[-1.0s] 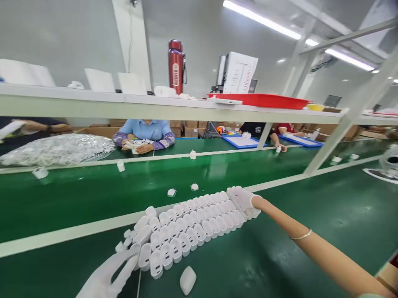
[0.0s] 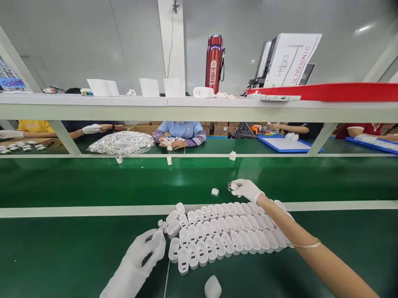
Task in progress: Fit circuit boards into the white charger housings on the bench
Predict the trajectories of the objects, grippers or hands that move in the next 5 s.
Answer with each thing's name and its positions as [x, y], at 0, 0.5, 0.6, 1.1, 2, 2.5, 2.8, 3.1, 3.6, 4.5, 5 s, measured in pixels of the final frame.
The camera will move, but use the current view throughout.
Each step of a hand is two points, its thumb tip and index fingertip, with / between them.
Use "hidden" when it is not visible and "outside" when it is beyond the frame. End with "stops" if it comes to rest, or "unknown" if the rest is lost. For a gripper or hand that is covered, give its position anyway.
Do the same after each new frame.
circuit board with white pad: [233, 187] [231, 247] [228, 249] [222, 260] [212, 273] [207, 287] [214, 297] outside outside hidden hidden
white charger housing: [158, 241] [204, 261] [205, 265] [207, 280] [205, 280] [206, 290] outside outside outside [242, 220] [253, 185]
circuit board with white pad: [215, 192] [215, 192] [215, 192] [215, 192] [215, 192] [215, 192] [215, 192] [215, 192] [215, 192] [215, 192] [236, 189]
left hand: [161, 250]/[166, 239] [204, 272]/[198, 243] [207, 281]/[203, 251] [199, 274]/[211, 278] [198, 272]/[213, 271] outside/[219, 292] outside outside outside unknown
right hand: [228, 189]/[228, 185] [232, 267]/[228, 244] [231, 272]/[227, 252] [227, 286]/[220, 269] outside/[212, 286] [217, 297]/[209, 268] [220, 283]/[210, 274] outside outside unknown

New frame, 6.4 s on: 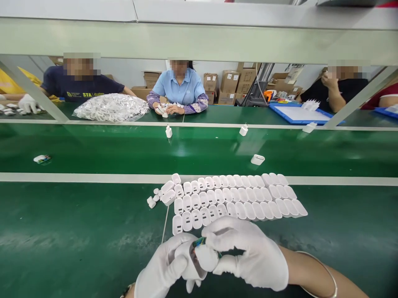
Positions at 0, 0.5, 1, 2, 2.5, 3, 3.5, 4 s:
circuit board with white pad: [205, 254] [203, 255] [203, 258] [208, 286] [207, 286] [198, 197] hidden hidden
white charger housing: [192, 262] [192, 260] [193, 262] [202, 284] [203, 280] [203, 192] [216, 177] [227, 164]
left hand: [187, 256]/[199, 254] [189, 258]/[200, 254] [191, 255]/[204, 253] outside/[205, 294] unknown
right hand: [212, 270]/[210, 261] [211, 250]/[217, 267] [204, 262]/[214, 276] [208, 276]/[203, 284] [212, 267]/[204, 282] [198, 198]/[200, 199] [203, 168]/[204, 161] [191, 187]/[193, 183]

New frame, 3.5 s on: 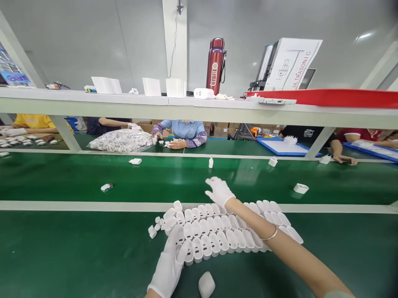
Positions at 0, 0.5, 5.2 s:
white charger housing: [252, 204] [309, 189] [309, 189]
left hand: [185, 242]/[183, 226] [190, 240]/[183, 224] [176, 209]/[174, 208]
right hand: [204, 194]/[205, 187] [193, 213]/[195, 209] unknown

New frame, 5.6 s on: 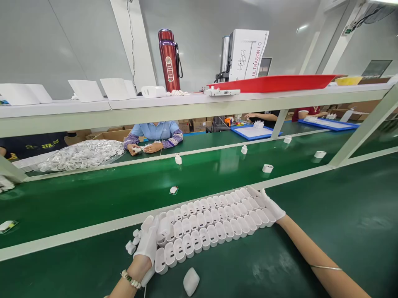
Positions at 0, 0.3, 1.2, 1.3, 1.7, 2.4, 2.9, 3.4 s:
circuit board with white pad: [173, 190] [173, 190] [152, 229] [140, 262] [137, 270] [144, 277] [144, 284] outside
white charger housing: [157, 228] [152, 230] [174, 275] [178, 280] [178, 295] outside outside outside

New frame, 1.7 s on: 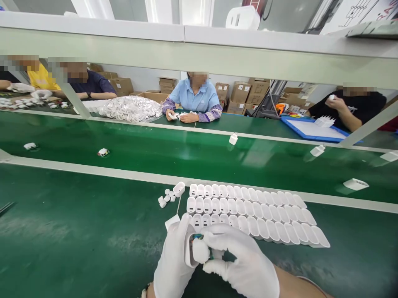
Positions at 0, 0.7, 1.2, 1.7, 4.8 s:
circuit board with white pad: [200, 249] [199, 253] [203, 265] [207, 278] hidden
white charger housing: [191, 250] [193, 258] [198, 272] [203, 275] [276, 177]
left hand: [193, 237]/[185, 216] [196, 248]/[186, 222] [218, 275]/[202, 215] outside/[210, 226] unknown
right hand: [207, 267]/[204, 260] [200, 272]/[209, 267] [202, 259]/[202, 259] [210, 263]/[205, 272] unknown

